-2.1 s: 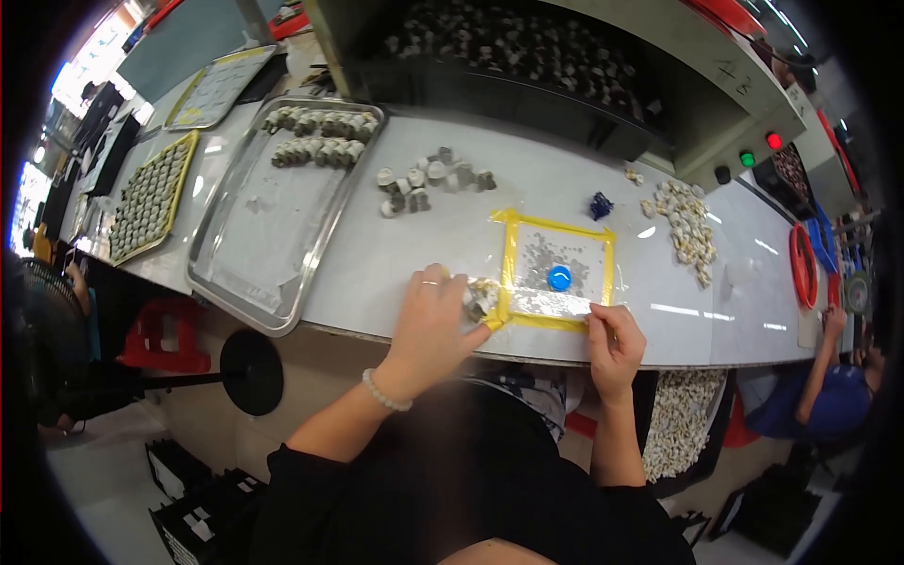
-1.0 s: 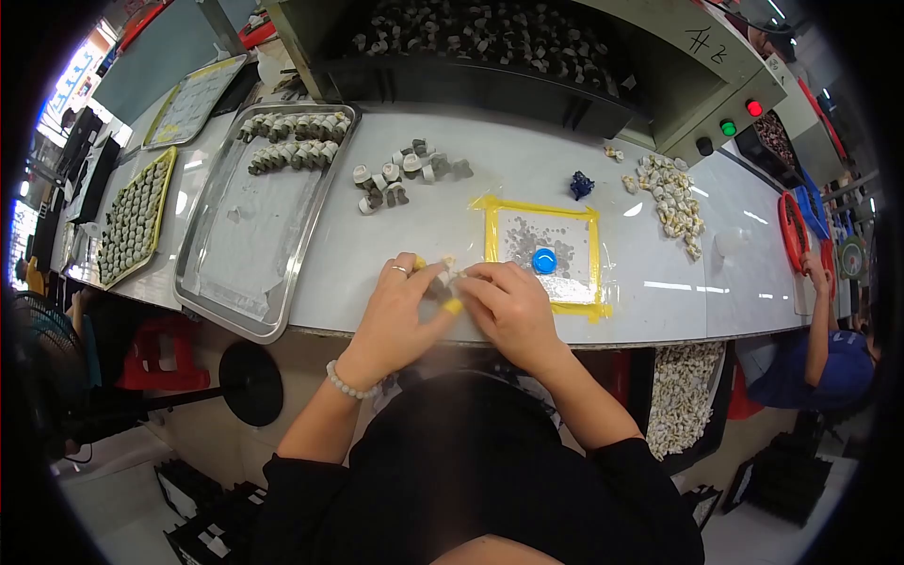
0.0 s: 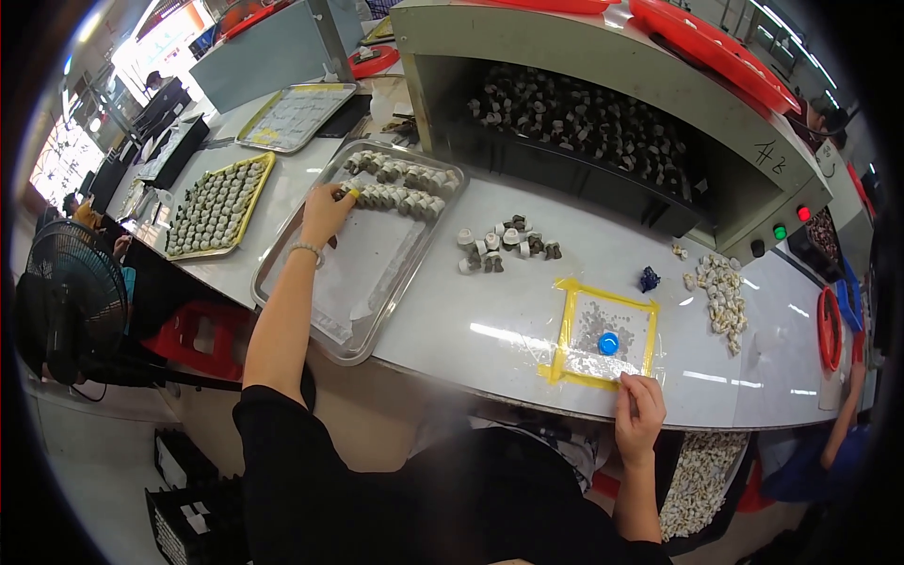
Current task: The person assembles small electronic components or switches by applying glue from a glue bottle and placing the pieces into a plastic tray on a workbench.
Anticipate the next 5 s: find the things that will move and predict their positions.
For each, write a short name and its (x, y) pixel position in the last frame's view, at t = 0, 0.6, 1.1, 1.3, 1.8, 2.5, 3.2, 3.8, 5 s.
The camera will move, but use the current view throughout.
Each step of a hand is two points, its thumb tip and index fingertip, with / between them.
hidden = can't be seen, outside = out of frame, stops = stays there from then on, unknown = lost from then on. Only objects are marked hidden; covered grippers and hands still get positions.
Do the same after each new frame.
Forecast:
bunch of white and olive figurines: (347, 194) (356, 186) (367, 184) stops
white and olive figurine body: hidden hidden hidden hidden (497, 309) (578, 364) (567, 359) (571, 365) (576, 362)
white and yellow figurine head: hidden hidden hidden hidden (736, 347) (643, 360) (640, 356) (613, 343) (591, 360)
left hand: (352, 196)/(340, 190) (357, 203)/(354, 178) (444, 287)/(452, 249) (458, 286)/(462, 260) (489, 323)/(485, 311) (565, 361)/(567, 352) (554, 367)/(565, 347) (560, 365)/(568, 352) (563, 364)/(579, 356)
right hand: (626, 389)/(626, 378) (625, 388)/(624, 378) (627, 390)/(628, 379) (668, 376)/(673, 361) (725, 348)/(734, 335) (643, 362)/(647, 357) (643, 370)/(639, 351) (614, 354)/(612, 336) (596, 372)/(592, 347)

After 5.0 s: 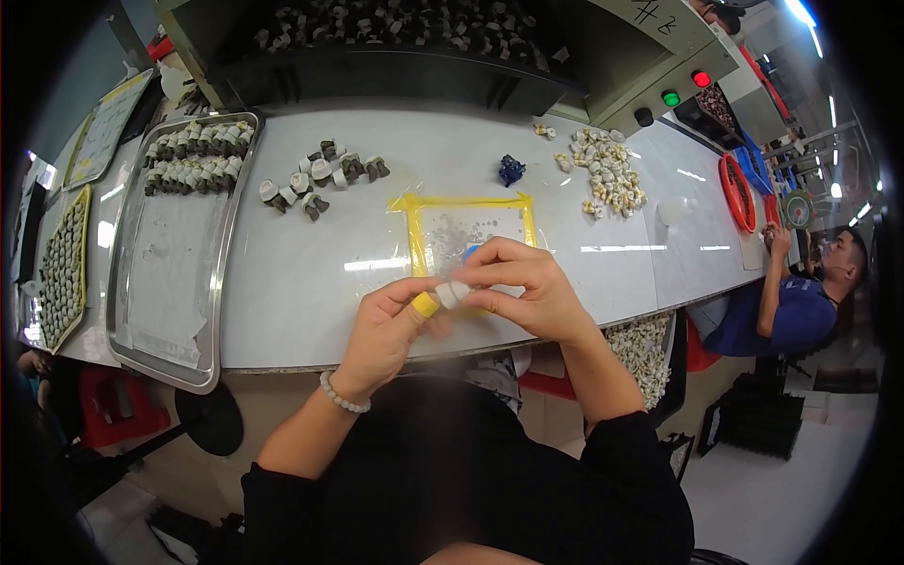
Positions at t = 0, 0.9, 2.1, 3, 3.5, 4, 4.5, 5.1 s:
white and olive figurine body: (441, 297) (327, 289) stops
white and yellow figurine head: (459, 290) (340, 267) stops
white and olive figurine body: hidden hidden (415, 296) (441, 294) (447, 294) (445, 305) (451, 305) (375, 302)
white and yellow figurine head: hidden (589, 210) (527, 218) (480, 257) (482, 261) (466, 298) (468, 299) (379, 283)
left hand: (430, 301)/(446, 283) (317, 275)/(306, 245) (414, 309)/(416, 273) (430, 306)/(433, 275) (434, 306)/(435, 280) (433, 312)/(438, 294) (436, 311)/(438, 292) (368, 327)/(374, 303)
right hand: (472, 299)/(457, 272) (592, 223)/(593, 206) (534, 233)/(534, 216) (487, 263)/(479, 248) (490, 272)/(481, 246) (478, 309)/(464, 284) (477, 308)/(465, 284) (579, 173)/(576, 154)

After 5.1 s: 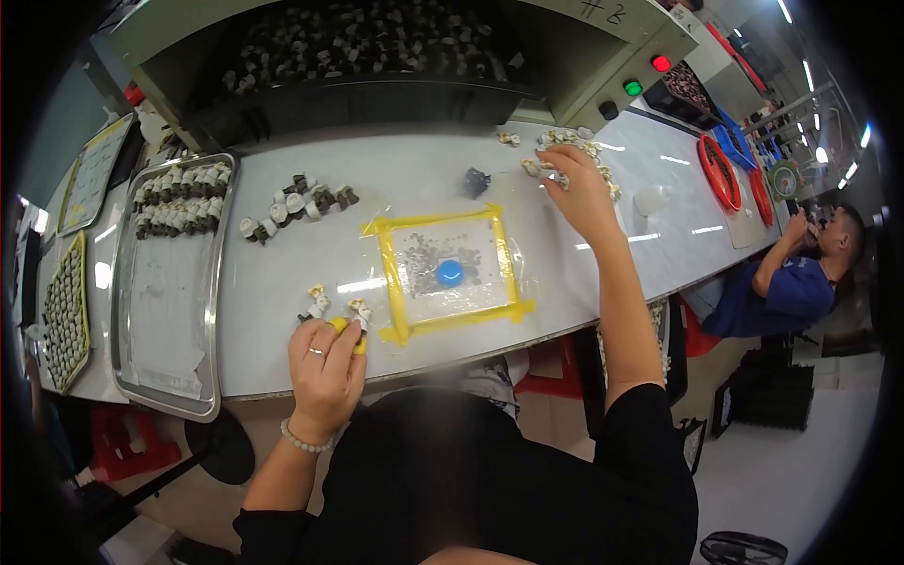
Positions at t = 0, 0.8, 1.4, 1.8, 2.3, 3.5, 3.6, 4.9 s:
white and olive figurine body: (357, 325) (319, 317) stops
white and yellow figurine head: (359, 307) (329, 295) stops
pair of white and olive figurine bodies: (323, 201) (320, 215) (370, 282) (317, 241) (314, 234) hidden hidden hidden
white and olive figurine body: (346, 196) (346, 196) (346, 196) (346, 196) (346, 196) (354, 191) (357, 193) (418, 311)
white and yellow figurine head: (555, 175) (492, 270) (457, 270) (452, 271) (459, 268) (455, 268) (456, 268) (434, 304)
left hand: (354, 349)/(355, 326) (315, 235)/(319, 211) (358, 294)/(368, 259) (304, 236)/(320, 212) (301, 218)/(316, 199) (343, 212)/(363, 181) (347, 213)/(366, 182) (417, 311)/(412, 301)
right hand: (545, 176)/(540, 157) (494, 280)/(498, 263) (464, 281)/(455, 264) (462, 281)/(453, 264) (465, 280)/(459, 261) (461, 279)/(454, 260) (462, 279)/(455, 260) (439, 316)/(429, 293)

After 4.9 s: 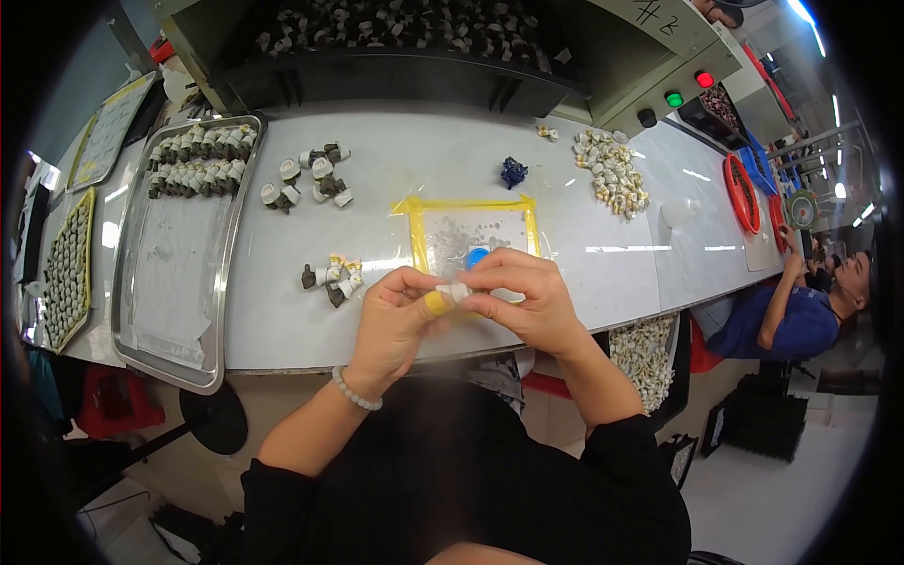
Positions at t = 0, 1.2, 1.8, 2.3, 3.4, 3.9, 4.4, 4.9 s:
white and olive figurine body: (314, 277) (325, 280) (327, 279) (335, 267) (181, 246) (197, 220) stops
white and yellow figurine head: (336, 264) (345, 260) (346, 256) (344, 244) (188, 228) (201, 205) stops
white and olive figurine body: (339, 292) (339, 292) (348, 285) (354, 279) (192, 248) (208, 223) stops
white and yellow figurine head: (353, 268) (353, 268) (354, 264) (359, 260) (199, 228) (214, 206) stops
white and olive figurine body: (444, 297) (356, 298) (367, 294) (371, 287) (204, 252) (219, 225) stops
white and yellow figurine head: (460, 291) hidden hidden hidden (209, 229) (226, 205) stops
bunch of white and olive figurine bodies: (314, 181) (314, 181) (314, 181) (314, 181) (314, 181) (314, 181) (322, 175) (345, 226)
left hand: (443, 296)/(438, 286) (321, 298)/(329, 264) (334, 296)/(338, 259) (336, 288)/(334, 256) (216, 260)/(192, 234) (220, 232)/(200, 208) (334, 197)/(308, 149) (334, 278)/(316, 212)
right hand: (465, 304)/(458, 280) (388, 307)/(375, 293) (399, 305)/(388, 291) (404, 288)/(389, 275) (473, 292)/(470, 265) (528, 289)/(530, 262) (632, 231)/(639, 214) (607, 232)/(611, 218)

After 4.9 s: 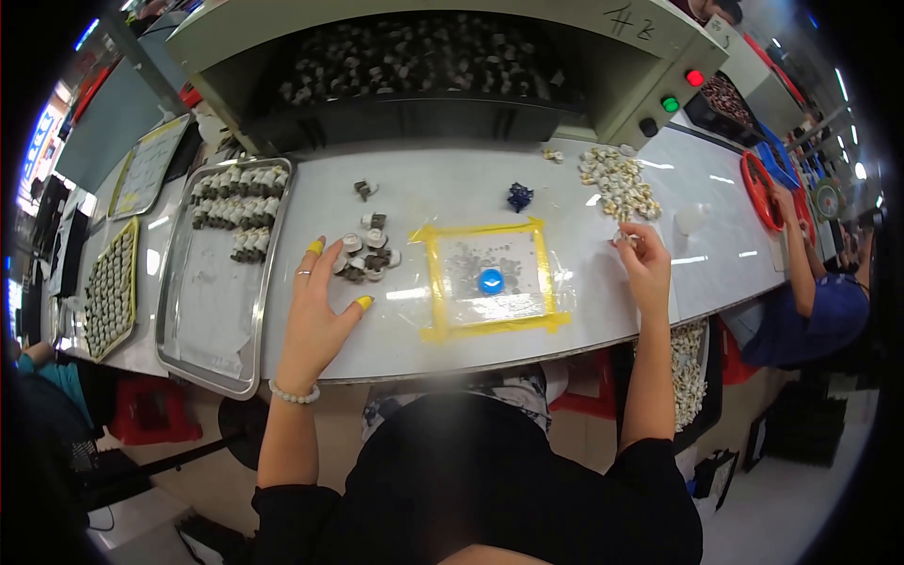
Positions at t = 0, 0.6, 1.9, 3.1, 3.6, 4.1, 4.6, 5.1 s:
white and olive figurine body: hidden (357, 279) (444, 314) (368, 330) hidden hidden hidden hidden
white and yellow figurine head: (626, 239) (529, 293) (493, 276) (381, 318) hidden hidden hidden hidden
white and yellow figurine head: hidden hidden hidden hidden (620, 218) (533, 287) (524, 279) (496, 280)
left hand: (359, 301)/(341, 244) (364, 295)/(354, 265) (444, 330)/(431, 307) (369, 345)/(359, 330) (363, 313)/(354, 287) (373, 296)/(380, 268) (394, 299)/(396, 271) (357, 288)/(356, 257)
right hand: (618, 245)/(620, 231) (538, 302)/(536, 286) (502, 285)/(496, 267) (569, 249)/(572, 237) (616, 227)/(619, 215) (537, 298)/(534, 279) (530, 288)/(525, 270) (504, 286)/(495, 271)

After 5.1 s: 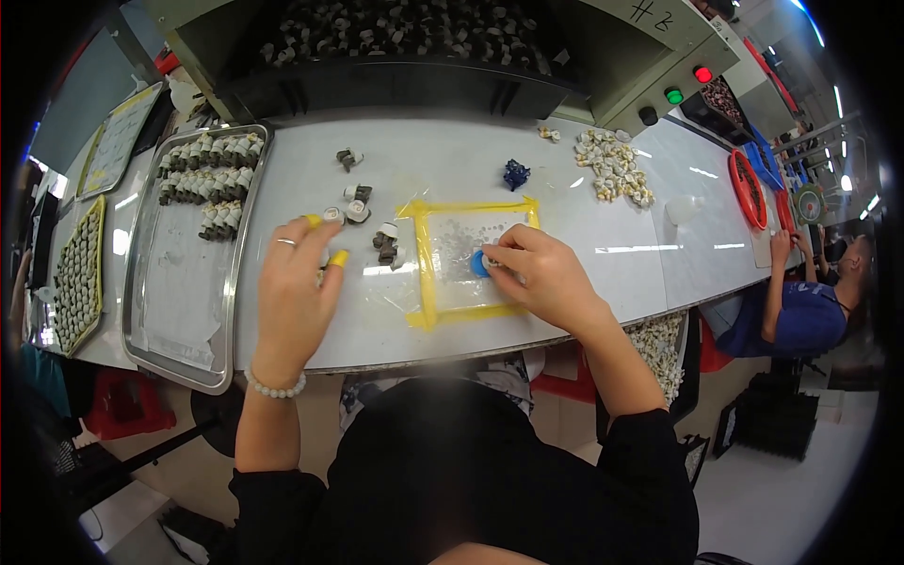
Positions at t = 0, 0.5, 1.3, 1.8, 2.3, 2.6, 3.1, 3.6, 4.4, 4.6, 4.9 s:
white and olive figurine body: (318, 251) (316, 247) (387, 263) (407, 281) (449, 300) (454, 307) (459, 313) (461, 318) (331, 313) (324, 310) (314, 306)
white and yellow figurine head: (490, 261) (493, 257) (495, 255) (494, 257) (484, 284) (477, 293) (475, 309) (474, 315) (332, 292) hidden hidden
white and yellow figurine head: hidden hidden hidden hidden hidden hidden hidden hidden (603, 188) (596, 182) (548, 243)
left hand: (340, 267)/(341, 232) (324, 261)/(324, 232) (381, 283)/(377, 255) (405, 295)/(407, 268) (452, 311)/(461, 280) (448, 317)/(449, 292) (449, 324)/(455, 305) (452, 328)/(454, 303) (331, 330)/(324, 309) (355, 303)/(348, 275) (386, 261)/(404, 224)
right hand: (498, 268)/(489, 253) (503, 267)/(495, 246) (503, 267)/(495, 243) (501, 268)/(494, 244) (490, 297)/(479, 269) (482, 305)/(471, 280) (484, 319)/(472, 294) (485, 324)/(470, 299) (600, 201)/(605, 187) (593, 191)/(600, 178) (555, 251)/(550, 231)

